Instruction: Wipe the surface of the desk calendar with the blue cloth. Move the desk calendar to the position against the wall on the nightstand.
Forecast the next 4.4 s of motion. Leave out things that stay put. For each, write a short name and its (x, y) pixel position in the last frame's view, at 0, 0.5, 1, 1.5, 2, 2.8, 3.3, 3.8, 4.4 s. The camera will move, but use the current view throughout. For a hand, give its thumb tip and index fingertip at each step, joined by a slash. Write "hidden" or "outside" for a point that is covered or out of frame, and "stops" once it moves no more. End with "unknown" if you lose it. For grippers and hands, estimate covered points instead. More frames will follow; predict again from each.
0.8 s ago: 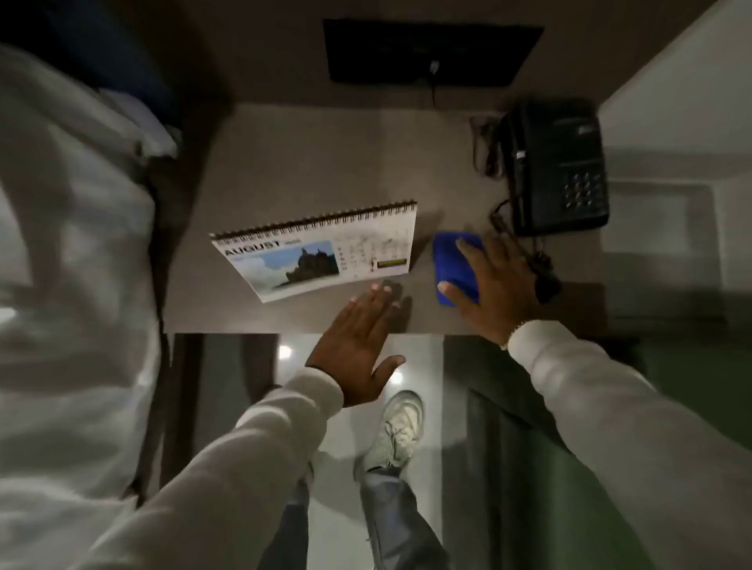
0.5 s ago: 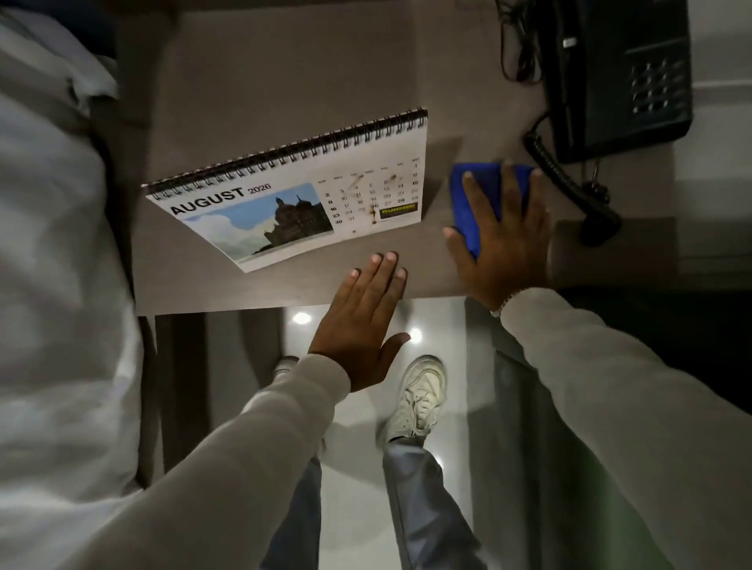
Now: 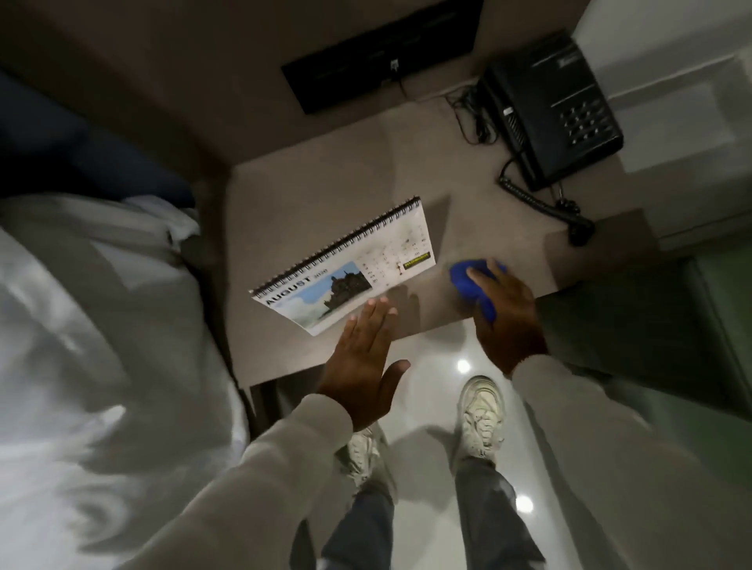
blue cloth: (477, 286) (416, 308) (383, 275) (384, 280) (375, 284) (407, 265) (410, 262) (420, 300) (504, 233)
left hand: (407, 361)/(394, 316) (359, 284)/(374, 205) (369, 296)/(392, 212) (370, 295)/(391, 215) (373, 294)/(392, 214) (355, 268)/(388, 215) (351, 270)/(386, 215) (361, 278)/(369, 196) (236, 301)/(267, 305)
right hand: (481, 309)/(478, 277) (411, 312)/(440, 290) (358, 274)/(404, 265) (363, 279)/(400, 265) (350, 286)/(385, 269) (386, 262)/(424, 251) (390, 263)/(429, 251) (421, 316)/(436, 282) (443, 214)/(444, 185)

